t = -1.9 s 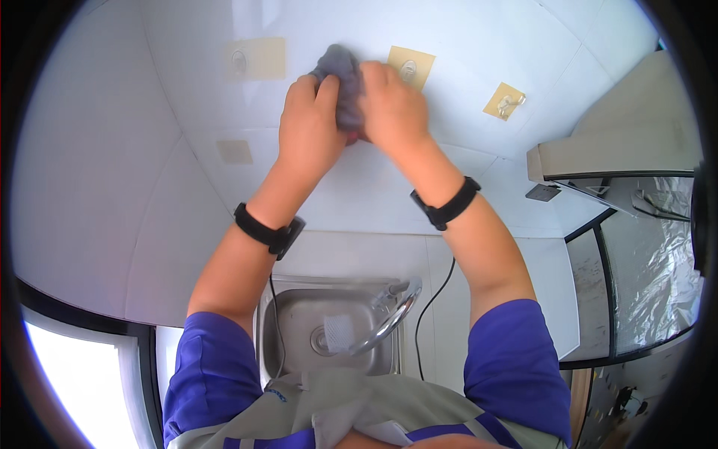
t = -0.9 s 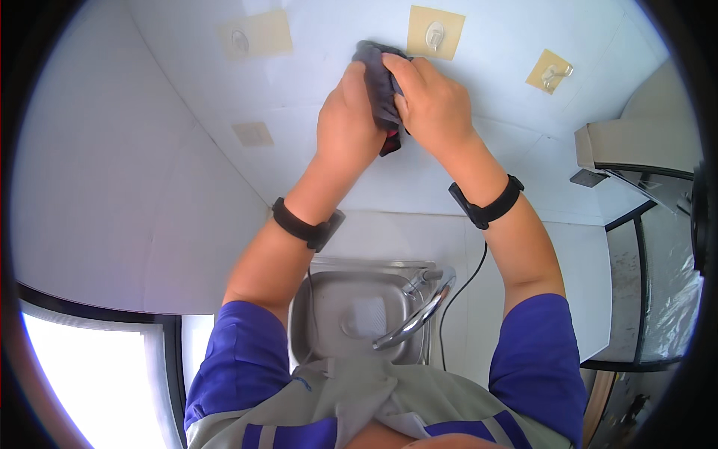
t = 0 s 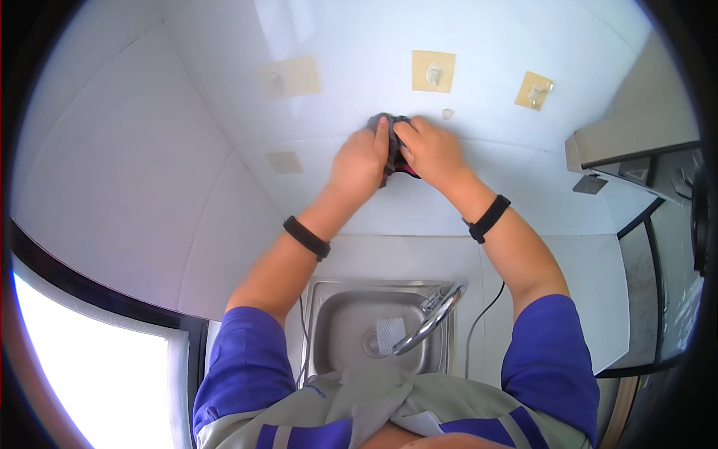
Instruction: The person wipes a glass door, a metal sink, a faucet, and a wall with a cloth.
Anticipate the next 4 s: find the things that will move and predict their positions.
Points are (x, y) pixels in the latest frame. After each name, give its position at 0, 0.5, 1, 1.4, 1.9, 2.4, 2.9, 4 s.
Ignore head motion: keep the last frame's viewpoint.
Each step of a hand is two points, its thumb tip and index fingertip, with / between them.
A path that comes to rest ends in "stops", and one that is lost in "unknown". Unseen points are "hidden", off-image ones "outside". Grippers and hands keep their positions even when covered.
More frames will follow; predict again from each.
gray and pink cleaning cloth: (394, 144) (456, 110) (471, 114) (461, 148) (442, 200) (491, 351) (486, 410) (554, 396)
left hand: (377, 155)/(382, 115) (439, 124)/(452, 82) (450, 137)/(462, 87) (446, 167)/(453, 144) (406, 190)/(417, 173) (426, 367)/(436, 353) (461, 384)/(475, 383) (549, 367)/(555, 365)
right hand: (405, 137)/(403, 132) (465, 105)/(470, 82) (479, 103)/(483, 83) (471, 148)/(472, 129) (460, 183)/(467, 169) (549, 324)/(542, 286) (540, 401)/(539, 387) (598, 377)/(601, 371)

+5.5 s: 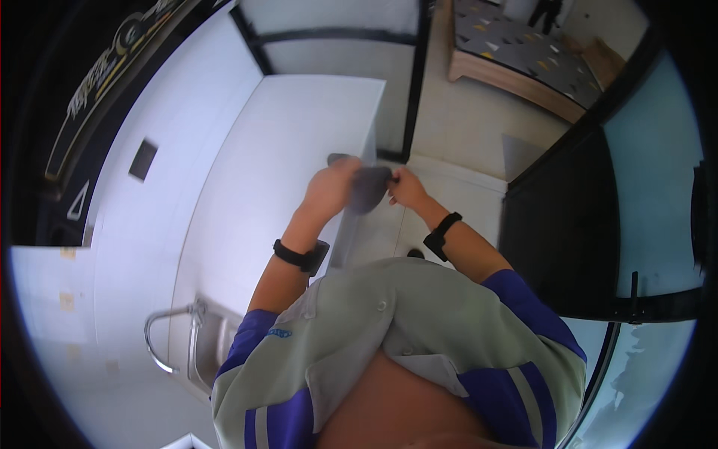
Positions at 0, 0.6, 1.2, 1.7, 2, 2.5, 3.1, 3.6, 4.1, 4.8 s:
gray and pink cleaning cloth: (367, 185) (442, 107) (439, 11) outside outside outside outside outside outside outside
left hand: (350, 173)/(356, 165) (399, 84)/(400, 85) outside outside outside outside outside outside outside outside
right hand: (388, 180)/(391, 176) (486, 87)/(491, 81) (475, 16)/(475, 16) outside outside outside outside outside outside outside

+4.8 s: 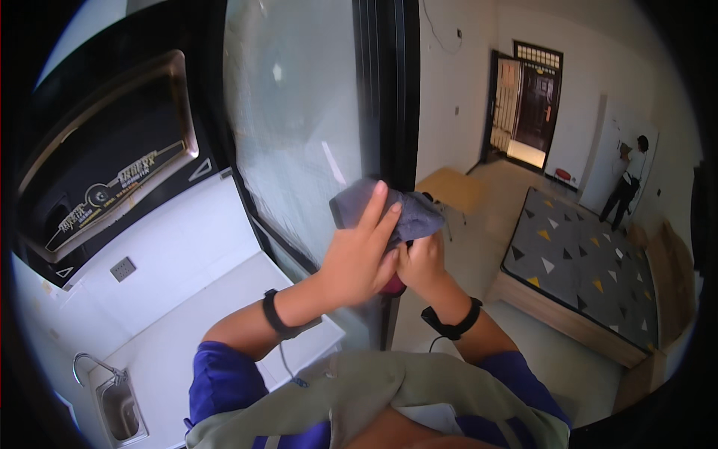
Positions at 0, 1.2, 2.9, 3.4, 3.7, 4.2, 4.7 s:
gray and pink cleaning cloth: (393, 217) (403, 25) (425, 104) (389, 238) (381, 300) (387, 304) (389, 318)
left hand: (391, 248)/(397, 202) (399, 20)/outside (412, 116)/(416, 57) (391, 254)/(387, 221) (369, 308)/(375, 297) (394, 342)/(398, 328) (376, 351)/(382, 338)
right hand: (395, 230)/(404, 200) (409, 23)/outside (422, 112)/(435, 77) (402, 250)/(410, 228) (390, 298)/(391, 286) (391, 297)/(394, 278) (400, 309)/(405, 288)

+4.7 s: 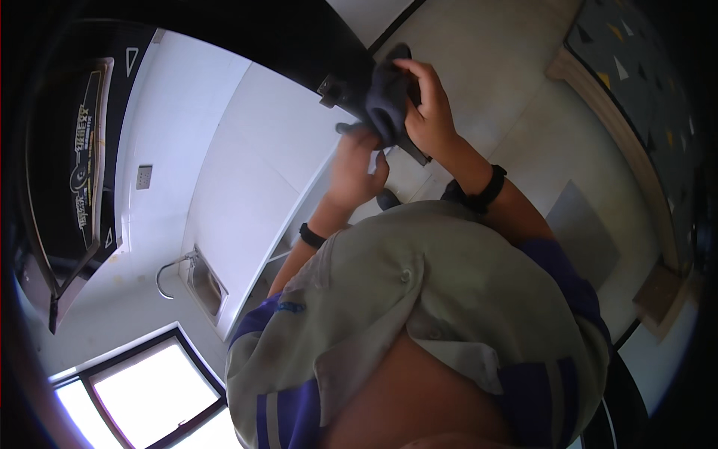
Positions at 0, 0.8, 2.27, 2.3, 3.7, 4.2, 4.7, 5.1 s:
gray and pink cleaning cloth: (385, 103) (361, 116) (416, 132) (420, 130) (367, 110) (401, 137) (394, 93) (397, 113)
left hand: (377, 149)/(378, 133) (336, 118)/(321, 108) (415, 138)/(399, 132) (416, 140)/(402, 134) (371, 148)/(360, 133) (392, 160)/(395, 149) (391, 147)/(394, 126) (385, 154)/(397, 138)
right hand: (400, 89)/(398, 59) (386, 128)/(389, 96) (416, 130)/(410, 117) (418, 132)/(411, 119) (364, 103)/(385, 74) (408, 129)/(414, 114) (397, 77)/(396, 55) (401, 100)/(397, 86)

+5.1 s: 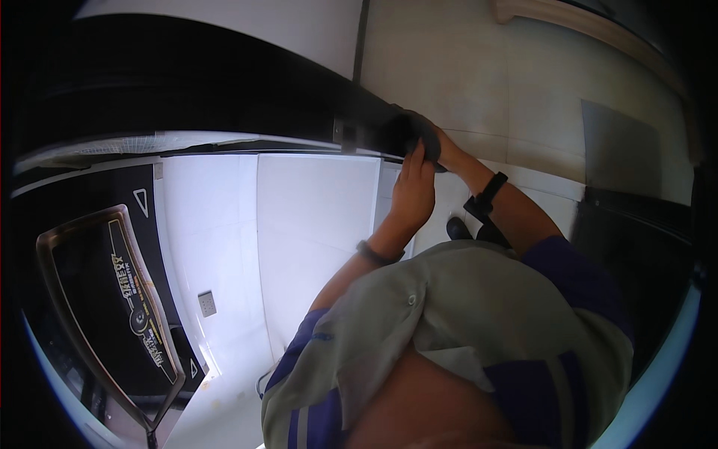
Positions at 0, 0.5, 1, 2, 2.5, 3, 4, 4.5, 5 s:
gray and pink cleaning cloth: (413, 132) (367, 83) (355, 37) outside outside (268, 3) hidden hidden outside
left hand: (425, 175)/(427, 155) (419, 135)/(420, 119) (403, 91)/(385, 63) (204, 27)/outside unknown
right hand: (410, 119)/(398, 109) (363, 76)/(326, 50) (361, 17)/(315, 22) outside unknown

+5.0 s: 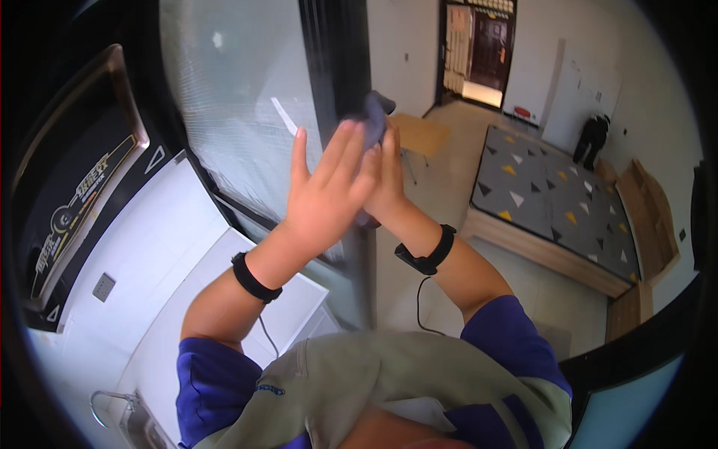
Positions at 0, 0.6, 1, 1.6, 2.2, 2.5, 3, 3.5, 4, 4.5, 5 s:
gray and pink cleaning cloth: (370, 126) (370, 129) (378, 202) (374, 198) (371, 195) (361, 115) (367, 158) (357, 49) (355, 62) (360, 153) (344, 6)
left hand: (358, 169)/(369, 149) (347, 156)/(361, 133) (358, 230)/(365, 218) (360, 210)/(363, 193) (351, 202)/(356, 181) (338, 125)/(338, 91) (360, 171)/(359, 149) (340, 60)/(340, 24) (339, 61)/(346, 20) (348, 164)/(355, 135) outside
right hand: (368, 137)/(374, 106) (368, 128)/(378, 93) (373, 211)/(386, 182) (368, 204)/(390, 167) (374, 205)/(380, 168) (361, 123)/(375, 68) (357, 169)/(381, 127) (336, 59)/(374, 17) (346, 55)/(375, 18) (367, 138)/(373, 112) outside

